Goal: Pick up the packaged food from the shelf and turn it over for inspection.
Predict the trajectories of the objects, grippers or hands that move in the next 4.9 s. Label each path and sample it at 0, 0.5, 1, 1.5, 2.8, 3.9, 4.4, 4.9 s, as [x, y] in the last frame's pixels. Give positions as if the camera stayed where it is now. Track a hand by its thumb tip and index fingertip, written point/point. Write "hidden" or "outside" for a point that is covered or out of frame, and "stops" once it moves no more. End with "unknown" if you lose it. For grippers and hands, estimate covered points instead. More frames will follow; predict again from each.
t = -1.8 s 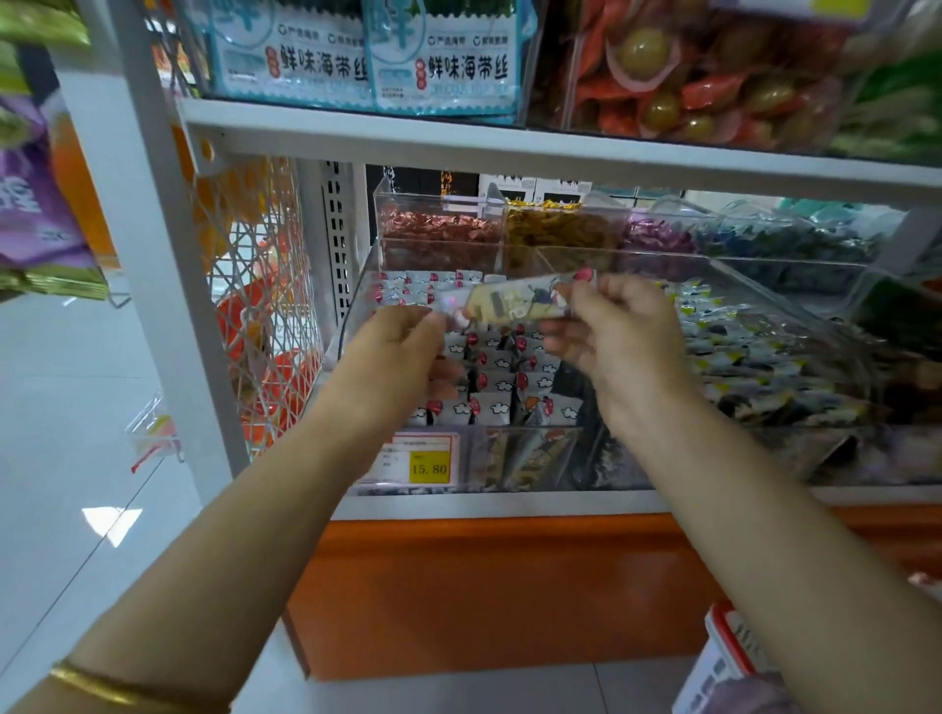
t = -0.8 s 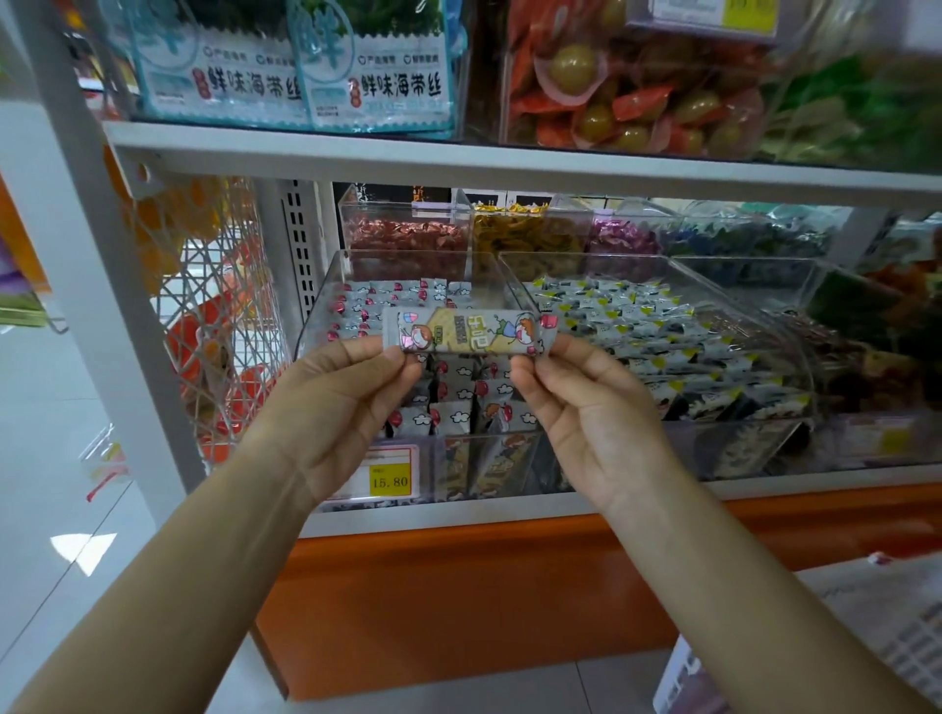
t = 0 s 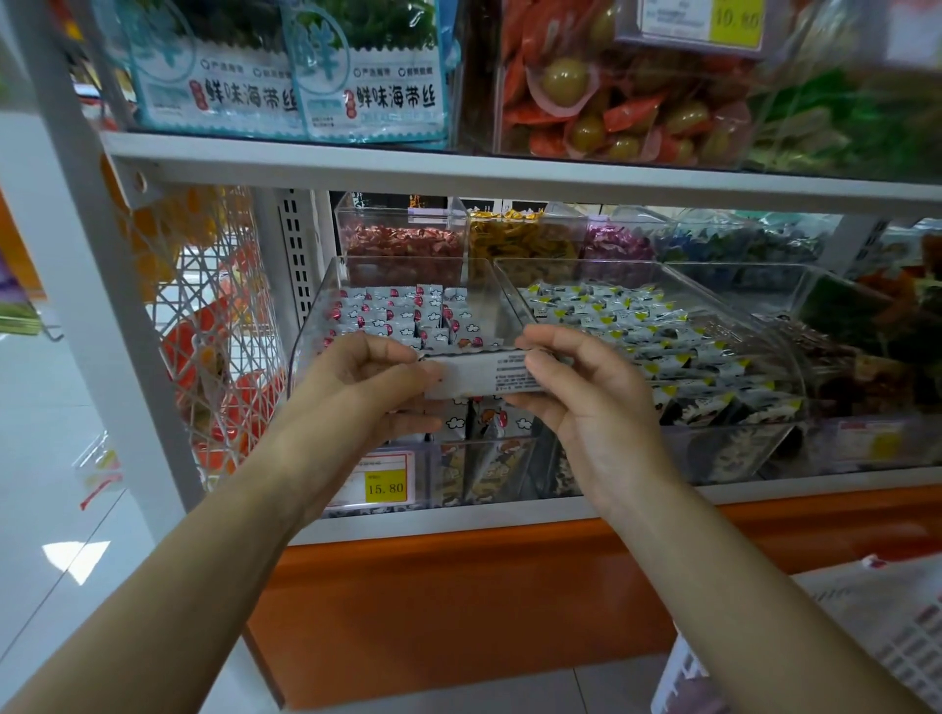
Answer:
small cartoon-printed snack bar packet: [480, 374] [483, 396] [477, 409] [465, 384] [543, 312] [460, 264] [440, 294] [437, 329]
left hand: [436, 372]/[420, 363] [438, 373]/[443, 386] [426, 394]/[431, 409] [435, 380]/[440, 359] [426, 325]/[418, 338] [445, 357]/[443, 358] [445, 358]/[441, 361] [446, 353]/[447, 346]
right hand: [523, 358]/[519, 335] [516, 361]/[515, 383] [506, 363]/[503, 377] [508, 365]/[507, 376] [553, 308]/[572, 293] [457, 252]/[460, 239] [439, 293]/[440, 279] [436, 311]/[415, 327]

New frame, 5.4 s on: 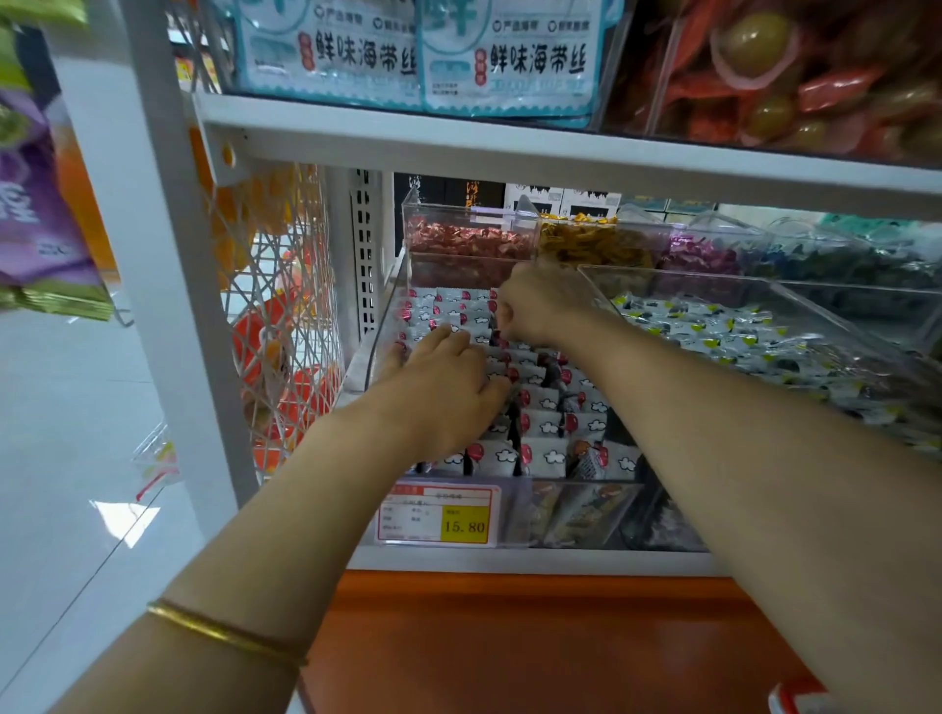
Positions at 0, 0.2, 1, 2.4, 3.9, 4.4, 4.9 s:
small cartoon-printed snack bar packet: hidden [510, 308] [560, 350] [571, 387] [642, 341] [655, 332] [546, 282]
left hand: [506, 372]/[486, 351] [504, 374]/[486, 350] [472, 353]/[488, 363] [516, 366]/[521, 323] [517, 323]/[502, 298] [543, 353]/[534, 335] [545, 374]/[535, 353]
right hand: [503, 319]/[503, 307] [506, 314]/[505, 320] [638, 326]/[625, 333] [623, 377]/[611, 361] [669, 334]/[664, 329] [678, 319]/[686, 327] [542, 265]/[548, 256]

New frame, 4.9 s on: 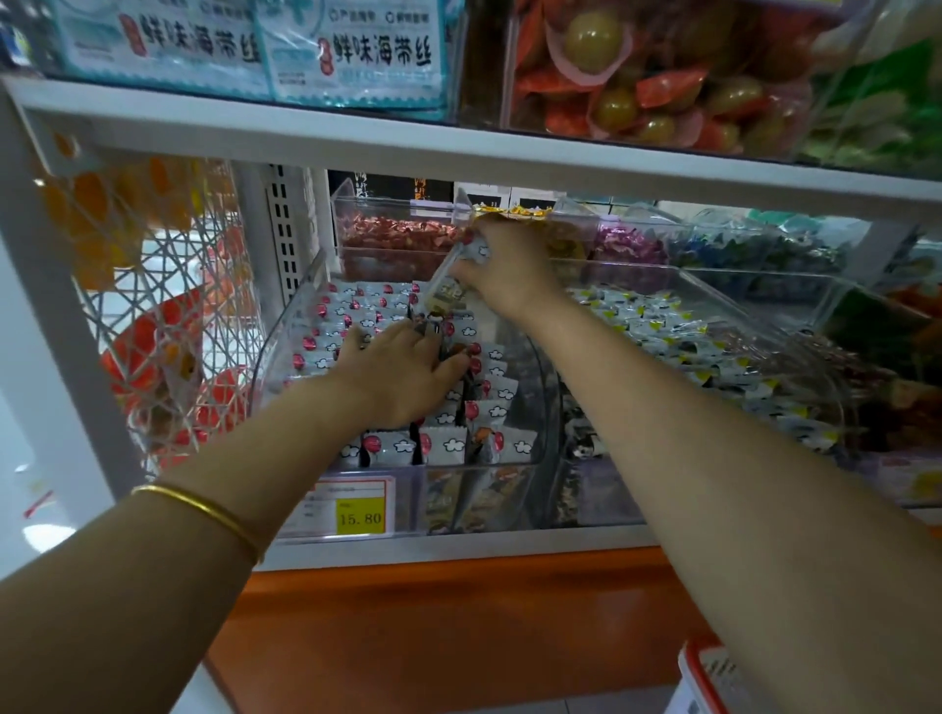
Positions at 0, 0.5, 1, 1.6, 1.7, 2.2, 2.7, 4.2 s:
small cartoon-printed snack bar packet: [455, 274] [423, 322] hidden hidden hidden hidden hidden hidden
small cartoon-printed snack bar packet: hidden hidden [425, 281] [463, 356] [455, 357] [439, 356] [483, 361] [486, 441]
left hand: [455, 365]/[452, 344] [431, 363]/[419, 324] [423, 349]/[411, 315] [379, 347]/[402, 362] [367, 343]/[392, 363] [337, 342]/[365, 379] [396, 375]/[409, 350] [421, 438]/[425, 436]
right hand: [449, 257]/[457, 248] [428, 305]/[410, 313] [419, 274]/[425, 280] [530, 349]/[533, 357] [529, 363]/[523, 361] [517, 375]/[515, 357] [562, 372]/[567, 347] [514, 383]/[512, 404]

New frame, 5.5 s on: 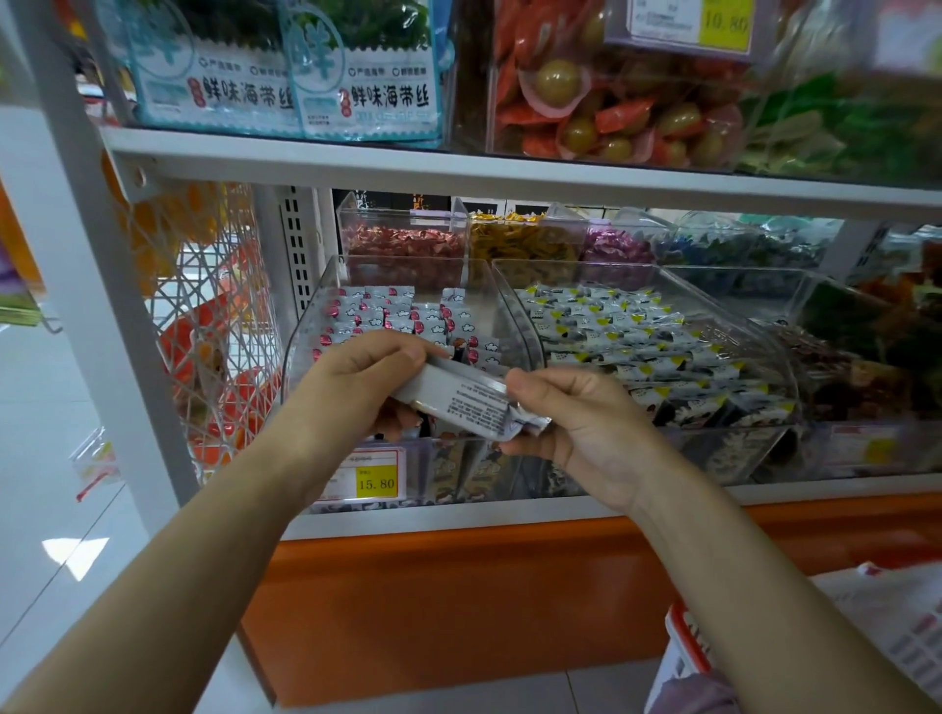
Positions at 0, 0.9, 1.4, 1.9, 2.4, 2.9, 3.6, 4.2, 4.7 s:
small cartoon-printed snack bar packet: [465, 399] [488, 268] [454, 273] [434, 269] [425, 302] hidden hidden hidden hidden
small cartoon-printed snack bar packet: hidden hidden hidden hidden hidden hidden [464, 327] [453, 330] [440, 325]
left hand: [414, 345]/[450, 362] [421, 301]/[422, 310] [433, 326]/[417, 270] [423, 318]/[419, 308] [421, 320]/[406, 324] [416, 325]/[403, 325] [393, 334]/[409, 341] [387, 343]/[401, 325] [440, 331]/[449, 300]
right hand: [508, 381]/[488, 399] [498, 251]/[506, 245] [457, 244]/[466, 243] [429, 262]/[440, 245] [434, 283]/[418, 290] [428, 285]/[435, 277] [515, 306]/[508, 308] [504, 315]/[504, 313] [475, 323]/[473, 314]

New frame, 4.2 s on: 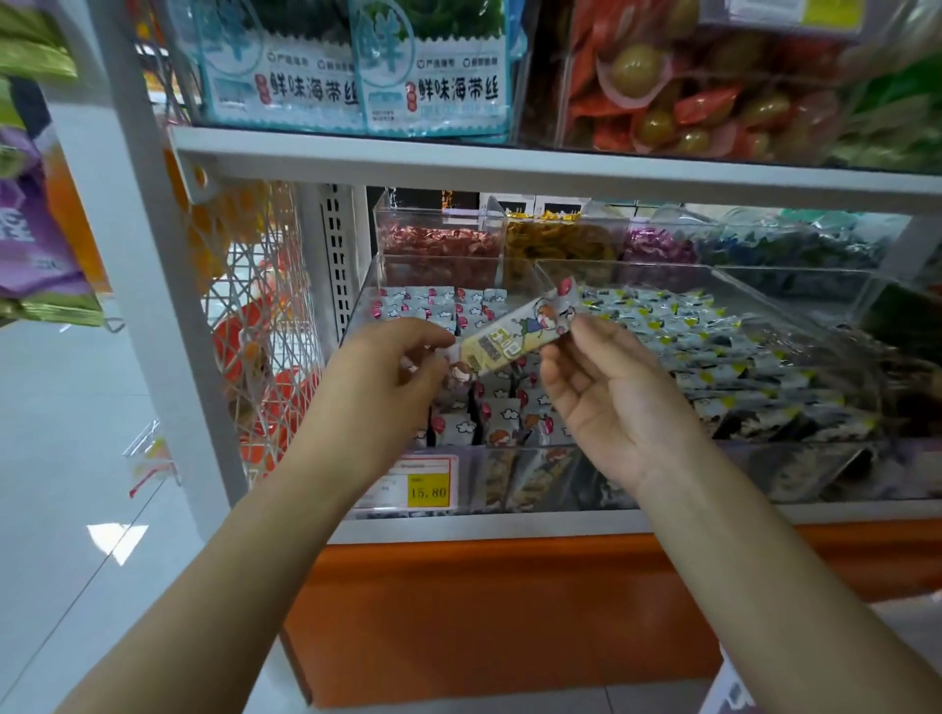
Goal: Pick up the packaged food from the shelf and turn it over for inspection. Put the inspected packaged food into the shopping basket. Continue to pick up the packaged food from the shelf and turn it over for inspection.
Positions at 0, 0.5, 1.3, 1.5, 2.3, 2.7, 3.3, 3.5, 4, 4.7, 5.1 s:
small cartoon-printed snack bar packet: [511, 334] [506, 331] [532, 351] [619, 376] outside outside hidden hidden hidden hidden hidden
small cartoon-printed snack bar packet: hidden hidden hidden hidden hidden hidden hidden hidden [549, 456] [552, 337] [520, 330]
left hand: [443, 347]/[456, 329] [507, 337]/[515, 304] [534, 356]/[535, 333] [633, 393]/[620, 365] [899, 692]/[870, 646] [850, 677]/[822, 639] [712, 473]/[726, 483] [518, 393]/[528, 382] [511, 406]/[523, 395] [479, 338]/[496, 359] [443, 334]/[445, 364]
right hand: [565, 319]/[566, 318] [545, 329]/[542, 319] [570, 358]/[573, 343] [648, 412]/[634, 340] outside outside [732, 447]/[727, 456] [572, 363]/[558, 366] [548, 417]/[547, 404] [617, 304]/[607, 312] [582, 341]/[571, 310]

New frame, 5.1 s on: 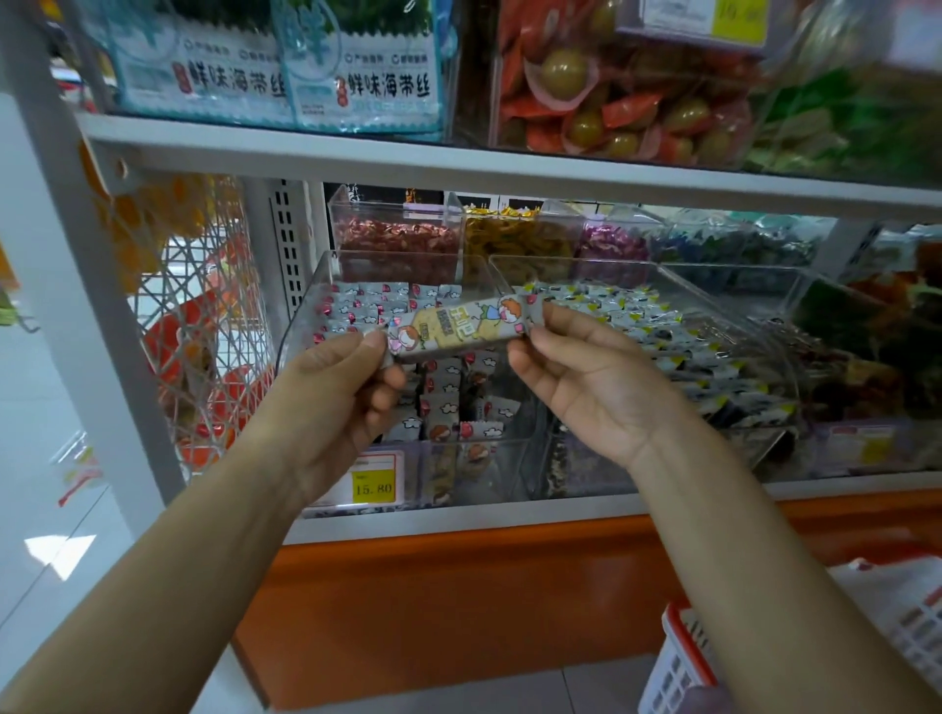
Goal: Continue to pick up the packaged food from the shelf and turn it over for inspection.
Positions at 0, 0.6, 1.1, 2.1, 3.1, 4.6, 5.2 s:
small cartoon-printed snack bar packet: [461, 325] [465, 341] [461, 356] [458, 375] [486, 377] [480, 413] hidden
left hand: [384, 331]/[384, 360] [397, 361]/[421, 343] [409, 353]/[423, 319] [414, 340]/[407, 369] [425, 358]/[450, 364] [451, 370]/[455, 371] [421, 358]/[445, 355]
right hand: [523, 335]/[512, 305] [533, 319]/[534, 320] [499, 339]/[495, 330] [494, 335]/[492, 353] [528, 341]/[523, 351] [461, 399]/[468, 370] [471, 378]/[469, 369]

